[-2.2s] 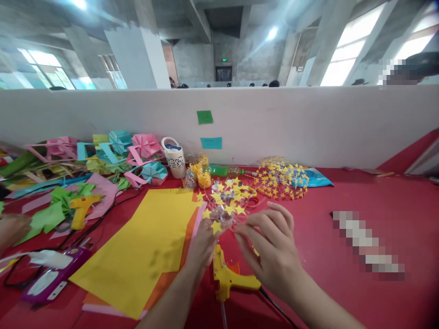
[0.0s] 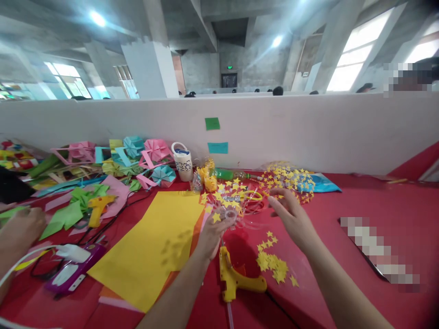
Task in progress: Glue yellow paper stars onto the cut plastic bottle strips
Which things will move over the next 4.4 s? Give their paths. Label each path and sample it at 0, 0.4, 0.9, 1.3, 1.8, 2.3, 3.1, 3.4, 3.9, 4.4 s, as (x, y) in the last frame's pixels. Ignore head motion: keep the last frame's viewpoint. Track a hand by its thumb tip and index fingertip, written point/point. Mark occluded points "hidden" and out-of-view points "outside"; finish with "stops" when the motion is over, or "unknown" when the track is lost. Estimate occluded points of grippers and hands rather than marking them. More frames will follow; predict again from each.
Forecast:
clear cut plastic bottle with star-tipped strips: (230, 205) (233, 206) (231, 219) stops
yellow hot glue gun: (233, 278) (233, 278) (233, 278) (233, 278) (233, 278) (233, 278) (233, 278) (233, 278) (226, 281) (265, 242)
yellow paper star: hidden hidden hidden hidden hidden hidden (251, 264) (238, 251) (213, 222) (220, 224)
left hand: (233, 221)/(229, 210) (234, 222)/(230, 211) (225, 224)/(223, 212) (223, 224)/(222, 212) (206, 214)/(202, 203) (254, 254)/(258, 254) (249, 267)/(252, 272) (236, 252)/(236, 257) (213, 226)/(211, 228) (219, 226)/(218, 229)
right hand: (269, 198)/(269, 194) (251, 208)/(248, 206) (246, 218)/(244, 217) (267, 212)/(264, 215) (268, 258)/(267, 257) (272, 244)/(270, 249) (256, 266)/(248, 256) (256, 264)/(248, 261) (245, 296)/(238, 285) (257, 250)/(252, 252)

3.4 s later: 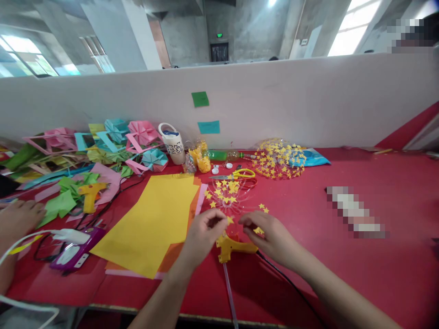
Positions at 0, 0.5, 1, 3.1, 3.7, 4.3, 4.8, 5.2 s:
yellow hot glue gun: (228, 246) (221, 247) (254, 209) (250, 220) (223, 248) stops
yellow paper star: (230, 220) (205, 197) (212, 198) (214, 198) (224, 213) (217, 210) stops
left hand: (228, 221)/(228, 225) (205, 200)/(204, 203) (211, 200)/(211, 203) (212, 198)/(212, 201) (223, 213)/(222, 218) (222, 212)/(224, 207) (223, 212)/(226, 209) (223, 212)/(225, 210)
right hand: (247, 230)/(239, 228) (238, 257)/(232, 248) (247, 217)/(243, 220) (243, 230)/(251, 231) (235, 225)/(234, 225) (242, 213)/(239, 214) (235, 213)/(235, 216) (235, 214)/(235, 216)

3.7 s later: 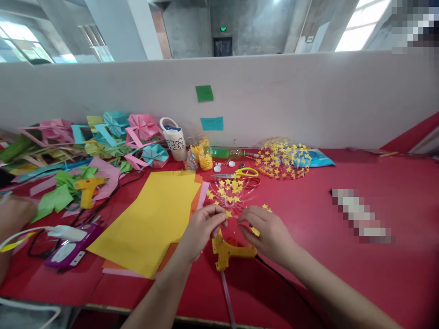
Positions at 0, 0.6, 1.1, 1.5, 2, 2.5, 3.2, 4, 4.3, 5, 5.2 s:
yellow paper star: (228, 215) (220, 210) (220, 210) (221, 210) (225, 211) (226, 212) (226, 212) (225, 213) (225, 213) (222, 210) (222, 210)
left hand: (227, 214)/(226, 220) (226, 213)/(228, 207) (226, 212)/(229, 210) (226, 212)/(228, 211) (226, 214)/(231, 212) (227, 214)/(231, 214) (228, 214)/(231, 214) (226, 215)/(230, 216) (226, 214)/(230, 215) (224, 218)/(228, 206) (213, 207)/(214, 198)
right hand: (240, 227)/(238, 227) (247, 214)/(243, 216) (239, 214)/(239, 217) (239, 215)/(239, 217) (235, 212)/(237, 214) (236, 212)/(238, 215) (237, 211)/(237, 213) (235, 215)/(238, 214) (235, 213)/(237, 213) (242, 214)/(235, 208) (257, 201)/(259, 209)

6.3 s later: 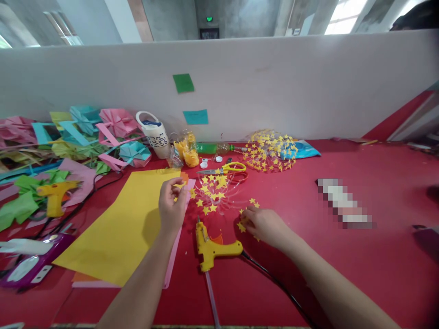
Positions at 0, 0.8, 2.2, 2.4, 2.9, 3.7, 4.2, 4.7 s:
yellow hot glue gun: (209, 249) (209, 249) (209, 249) (209, 249) (209, 249) (255, 225) stops
yellow paper star: hidden (235, 222) (232, 220) (235, 227) (203, 201) (210, 206) stops
left hand: (186, 187)/(182, 182) (229, 231)/(230, 223) (232, 226)/(232, 223) (235, 229)/(234, 229) (203, 204)/(203, 207) (206, 207)/(207, 212) (209, 210)/(210, 214) (209, 210)/(210, 213)
right hand: (249, 223)/(247, 222) (241, 220)/(236, 224) (239, 234)/(229, 226) (240, 226)/(236, 220) (225, 252)/(224, 245) (245, 233)/(239, 229) (244, 232)/(248, 244) (242, 231)/(249, 245)

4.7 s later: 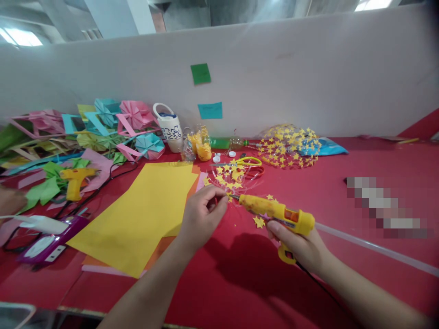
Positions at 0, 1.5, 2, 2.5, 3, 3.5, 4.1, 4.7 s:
yellow hot glue gun: (281, 215) (234, 247) stops
yellow paper star: (229, 196) (248, 216) (244, 209) (242, 207) stops
left hand: (226, 198)/(227, 201) (246, 216)/(245, 224) (237, 209)/(241, 199) (236, 206)/(240, 205) (234, 206)/(240, 204) (234, 205)/(239, 203) (234, 205)/(238, 199) (219, 203)/(230, 178)
right hand: (266, 222)/(273, 239) (260, 225)/(251, 223) (255, 209)/(254, 210) (247, 204)/(249, 207) (245, 202)/(248, 205) (242, 202)/(248, 200) (249, 197)/(257, 199) (277, 211)/(274, 212)

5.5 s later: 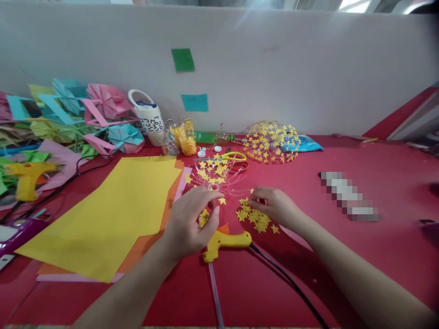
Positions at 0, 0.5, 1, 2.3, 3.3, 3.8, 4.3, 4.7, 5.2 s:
yellow hot glue gun: (215, 241) (215, 241) (217, 245) (258, 205) (237, 236) (219, 242) stops
yellow paper star: hidden (231, 215) (193, 178) (209, 186) (201, 180) (222, 201) (228, 207) (236, 205) (231, 197)
left hand: (215, 209)/(226, 201) (224, 216)/(228, 220) (190, 180)/(190, 183) (207, 190)/(207, 193) (197, 184)/(199, 186) (220, 202)/(219, 205) (225, 208)/(226, 208) (232, 203)/(229, 193) (225, 195)/(229, 193)
right hand: (249, 201)/(251, 207) (238, 224)/(233, 224) (237, 251)/(224, 237) (246, 217)/(242, 211) (236, 243)/(236, 242) (239, 218)/(234, 214) (247, 211)/(242, 212) (244, 199)/(244, 200) (244, 198)/(241, 198)

